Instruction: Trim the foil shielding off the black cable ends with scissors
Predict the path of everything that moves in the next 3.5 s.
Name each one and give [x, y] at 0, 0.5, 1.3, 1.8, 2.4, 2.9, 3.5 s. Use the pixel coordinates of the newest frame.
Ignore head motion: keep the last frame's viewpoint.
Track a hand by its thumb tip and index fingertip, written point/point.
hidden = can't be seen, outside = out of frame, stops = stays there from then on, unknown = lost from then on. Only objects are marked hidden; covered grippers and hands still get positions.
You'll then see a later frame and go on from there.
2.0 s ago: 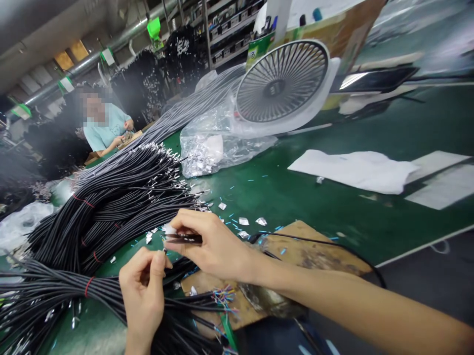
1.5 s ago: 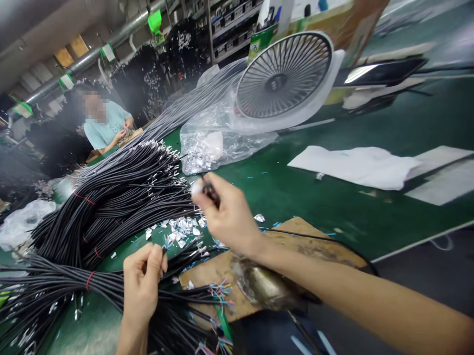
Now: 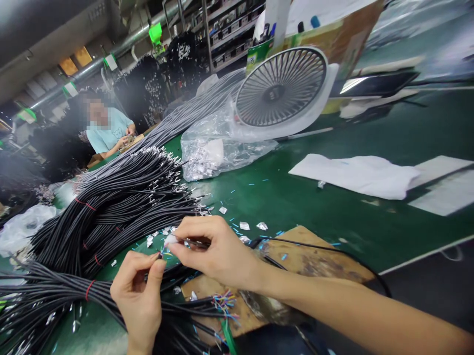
small black scissors: [194, 243] [191, 251] [192, 255] [194, 258] [194, 259] [194, 254] [194, 248]
black cable: [159, 256] [159, 257] [161, 257] [160, 259] [161, 259] [164, 260] [169, 264]
left hand: [160, 258]/[163, 262] [160, 258]/[164, 264] [162, 259]/[166, 267] [161, 259]/[164, 268] [162, 261]/[163, 268] [164, 263]/[166, 266] [168, 265]/[169, 269]
right hand: [172, 243]/[177, 255] [177, 256]/[170, 257] [181, 256]/[172, 259] [180, 260]/[171, 260] [186, 262]/[172, 263] [182, 257]/[176, 262] [176, 258]/[182, 268]

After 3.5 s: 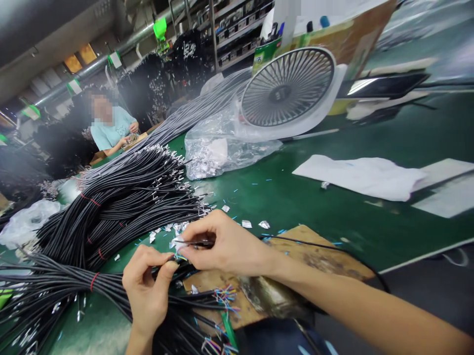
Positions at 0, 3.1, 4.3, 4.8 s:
small black scissors: [199, 242] hidden [230, 227] [230, 227]
black smartphone: [387, 87] hidden hidden outside
left hand: [173, 258]/[173, 262] [292, 171]/[305, 178] [380, 145]/[437, 146] [380, 152]/[404, 155]
right hand: [181, 250]/[186, 260] [450, 159]/outside outside outside

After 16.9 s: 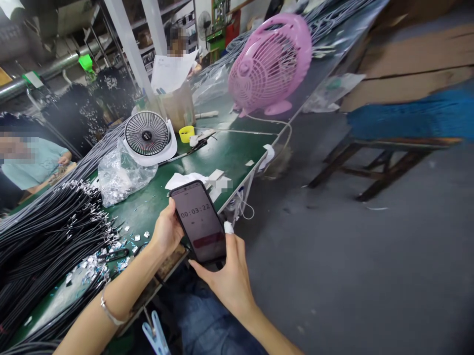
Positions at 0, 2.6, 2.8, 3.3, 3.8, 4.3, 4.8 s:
small black scissors: [117, 255] [117, 255] [117, 255] [117, 255] [123, 268] [115, 258] [68, 250]
black cable: hidden hidden hidden hidden hidden [93, 308] [64, 289]

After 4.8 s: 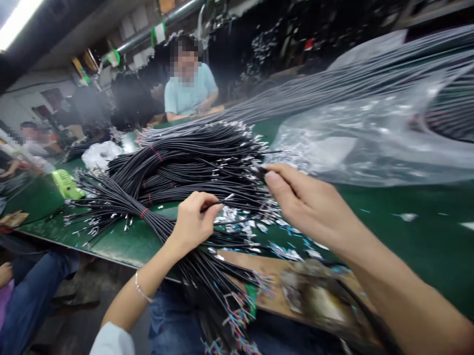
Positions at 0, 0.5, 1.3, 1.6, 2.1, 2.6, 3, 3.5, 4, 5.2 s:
small black scissors: [262, 175] [251, 214] [249, 214] [244, 204] [243, 212] [247, 213] [256, 211] [249, 222] [253, 212] [241, 201]
black cable: [219, 204] [216, 206] [219, 207] [210, 205] [212, 205] [213, 206] [218, 209] [222, 217] [216, 211] [214, 215]
left hand: [214, 205]/[216, 207] [209, 206]/[215, 210] [213, 211]/[218, 206] [206, 208]/[213, 212] [208, 208]/[213, 209] [208, 208]/[213, 209] [215, 209]/[218, 212] [222, 215]/[224, 232] [215, 209]/[217, 218] [212, 213]/[211, 221]
right hand: [257, 182]/[247, 179] [235, 203]/[230, 213] [236, 204]/[229, 210] [230, 200]/[224, 194] [229, 204]/[217, 208] [229, 204]/[219, 206] [228, 200]/[225, 210] [239, 210]/[223, 215] [265, 208]/[238, 200] [238, 201]/[224, 195]

